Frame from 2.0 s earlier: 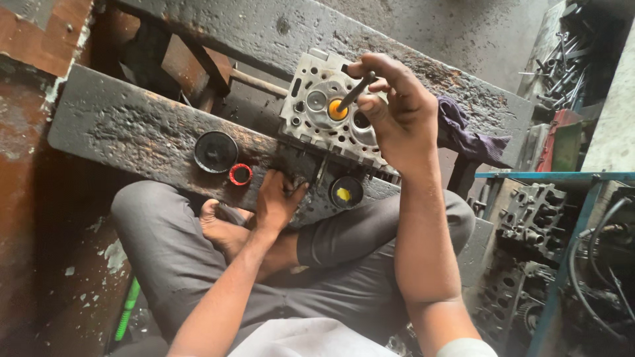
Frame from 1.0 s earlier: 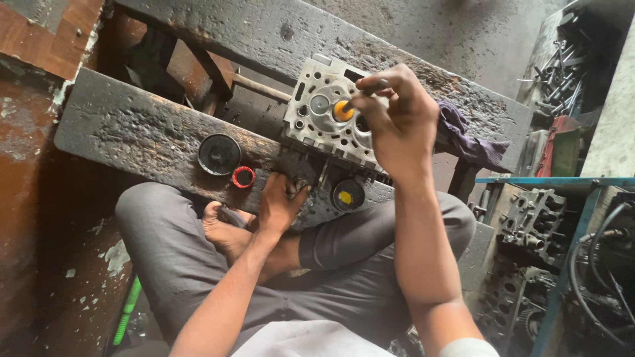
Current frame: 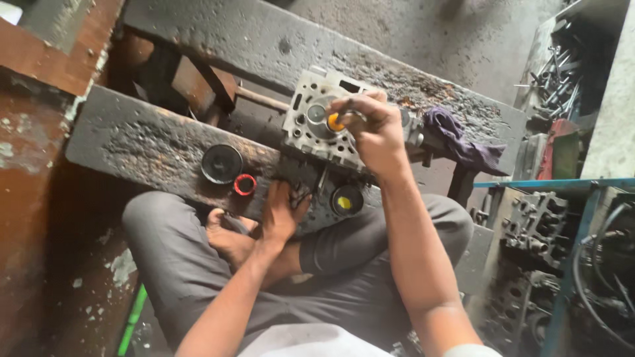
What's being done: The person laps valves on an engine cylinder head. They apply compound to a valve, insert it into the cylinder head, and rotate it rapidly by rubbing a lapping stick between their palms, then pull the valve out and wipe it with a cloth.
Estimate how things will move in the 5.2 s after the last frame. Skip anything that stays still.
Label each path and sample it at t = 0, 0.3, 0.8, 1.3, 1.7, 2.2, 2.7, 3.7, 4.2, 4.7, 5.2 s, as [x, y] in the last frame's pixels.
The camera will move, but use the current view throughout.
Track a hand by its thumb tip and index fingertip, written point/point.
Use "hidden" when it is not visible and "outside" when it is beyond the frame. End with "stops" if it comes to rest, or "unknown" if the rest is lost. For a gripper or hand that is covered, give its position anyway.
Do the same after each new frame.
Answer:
lapping stick with orange suction cup: [343, 113] [336, 98] [339, 110] [341, 112] [341, 119] [346, 119] [343, 117] [349, 98] [349, 94] [367, 81] [347, 93]
round black tin with yellow patch: [346, 201] [346, 201] [346, 201] [348, 197] [345, 198] [282, 184] [282, 166] [274, 161] stops
small greasy grey rag: [299, 182] [294, 205] [294, 205] [294, 205] [294, 205] [294, 205] [294, 205] [294, 205] hidden hidden hidden
left hand: [309, 195]/[291, 189] [333, 213]/[318, 195] [345, 217]/[333, 177] [343, 217]/[340, 182] [342, 218]/[341, 182] [294, 201]/[272, 167] [284, 184]/[277, 160] [287, 185]/[291, 165] [298, 162]/[304, 121] [324, 138]/[321, 102] [323, 134]/[320, 103]
right hand: [341, 114]/[332, 105] [332, 101]/[329, 92] [357, 77]/[358, 113] [360, 77]/[362, 113] [370, 84]/[373, 120] [381, 82]/[372, 120] [382, 81]/[374, 118] [348, 107]/[345, 95] [350, 102]/[342, 91] [361, 94]/[354, 80] [340, 101]/[344, 92]

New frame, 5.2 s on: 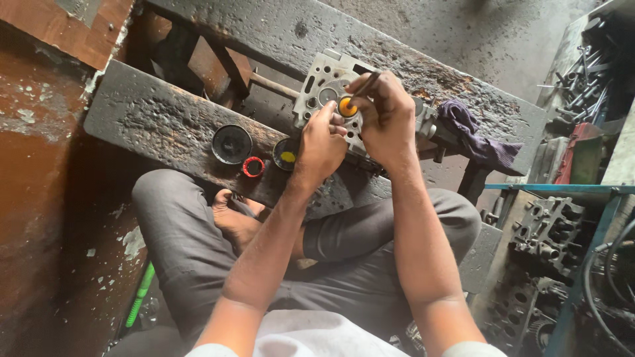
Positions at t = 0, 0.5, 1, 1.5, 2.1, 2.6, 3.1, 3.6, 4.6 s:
lapping stick with orange suction cup: [361, 90] [360, 88] [359, 85] [360, 92] [364, 87] [361, 91] [362, 88] [357, 88] [349, 106]
left hand: [336, 132]/[335, 101] [334, 132]/[334, 100] [332, 131]/[336, 101] [334, 132]/[335, 101] [333, 131]/[335, 101] [333, 134]/[334, 100] [331, 137]/[339, 101] [321, 149]/[334, 111] [315, 189]/[313, 184]
right hand: [354, 99]/[358, 90] [353, 96]/[366, 84] [358, 98]/[359, 82] [355, 102]/[367, 63] [350, 95]/[355, 84] [343, 98]/[364, 89] [353, 94]/[356, 77] [349, 95]/[358, 83] [353, 60]/[358, 97]

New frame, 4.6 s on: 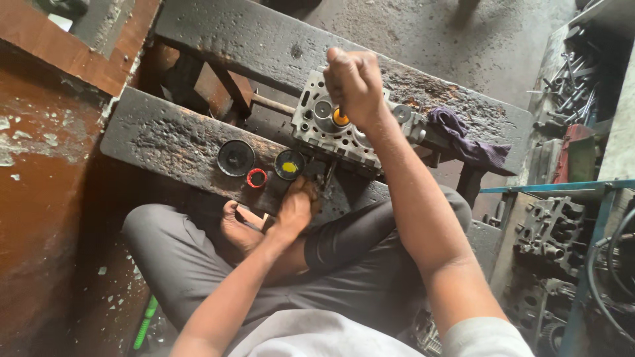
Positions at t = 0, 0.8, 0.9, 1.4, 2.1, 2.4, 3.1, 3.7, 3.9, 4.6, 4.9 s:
lapping stick with orange suction cup: [341, 109] [338, 112] [338, 113] [342, 112] [348, 110] [363, 102] [353, 105] [361, 102] [339, 112] [356, 103] [350, 106]
left hand: [317, 193]/[315, 188] [357, 82]/[360, 32] [332, 36]/[354, 8] [346, 97]/[350, 56] [322, 91]/[344, 65] [359, 113]/[353, 74] [346, 83]/[357, 51] [351, 137]/[344, 84] [338, 69]/[352, 37] [288, 187]/[274, 163] [314, 169]/[289, 131]
right hand: [341, 68]/[349, 101] [376, 71]/[384, 52] [364, 93]/[364, 75] [383, 77]/[389, 60] [368, 84]/[371, 63] [380, 57]/[408, 44] [378, 80]/[371, 69] [390, 60]/[392, 47] [359, 96]/[370, 77] [376, 47]/[370, 89] [380, 60]/[374, 97]

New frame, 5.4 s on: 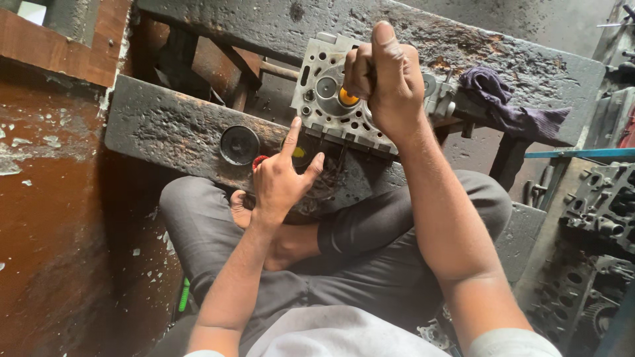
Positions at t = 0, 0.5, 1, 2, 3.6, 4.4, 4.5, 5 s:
lapping stick with orange suction cup: [352, 91] [352, 80] [345, 78] [345, 78] [340, 95] [359, 100] [360, 91] [347, 100]
small greasy grey rag: [319, 190] hidden hidden hidden [325, 172] hidden hidden hidden
left hand: [322, 157]/[295, 116] [319, 155]/[322, 113] [326, 136]/[323, 92] [325, 130]/[329, 88] [329, 181]/[323, 177] [396, 150]/[370, 58] [340, 113]/[336, 35] [315, 60]/outside
right hand: [390, 32]/[371, 92] [349, 85]/[348, 75] [339, 82]/[342, 72] [330, 90]/[351, 80] [363, 25]/[366, 77] [420, 17]/outside [399, 39]/[410, 7] [367, 74]/[382, 37]

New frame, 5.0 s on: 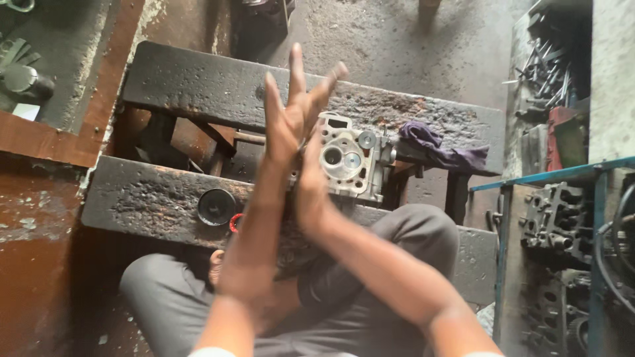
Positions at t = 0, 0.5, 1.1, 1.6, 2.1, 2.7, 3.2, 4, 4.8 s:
lapping stick with orange suction cup: [320, 140] [311, 148] [328, 132] [320, 138] [313, 143] [327, 130] [326, 127] [313, 132] [319, 138]
left hand: [288, 109]/[310, 62] [292, 139]/[298, 88] [293, 136]/[301, 80] [268, 121]/[288, 69] [266, 72]/[320, 47] [309, 151]/[314, 102] [325, 146]/[315, 95] [298, 224]/[290, 198] [298, 242]/[292, 221]
right hand: [334, 119]/[343, 93] [333, 121]/[333, 95] [359, 74]/[375, 48] [343, 97]/[354, 75] [328, 123]/[335, 97] [352, 91]/[366, 72] [369, 71]/[383, 53] [307, 131]/[302, 109] [315, 137]/[331, 129]

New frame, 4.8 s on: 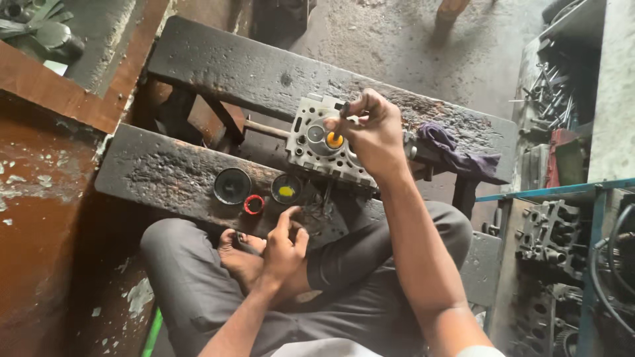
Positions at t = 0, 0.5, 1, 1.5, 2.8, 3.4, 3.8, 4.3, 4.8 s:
lapping stick with orange suction cup: [339, 125] [343, 124] [342, 119] [349, 122] [353, 120] [346, 119] [343, 104] [346, 117] [346, 115]
small greasy grey rag: [316, 214] [316, 214] [311, 204] [317, 212] [318, 212] [315, 209] [312, 202] [315, 213] [315, 213]
left hand: [304, 229]/[298, 208] [308, 228]/[301, 206] [328, 244]/[319, 206] [321, 234]/[315, 202] [316, 231]/[314, 201] [314, 227]/[313, 200] [318, 224]/[314, 202] [291, 190]/[290, 151] [289, 189]/[296, 152]
right hand: [335, 124]/[352, 117] [335, 122]/[330, 119] [346, 110]/[339, 101] [356, 126]/[345, 116] [354, 109]/[352, 102] [337, 119]/[352, 115] [346, 108]/[338, 105] [352, 109]/[359, 97] [362, 105]/[363, 101]

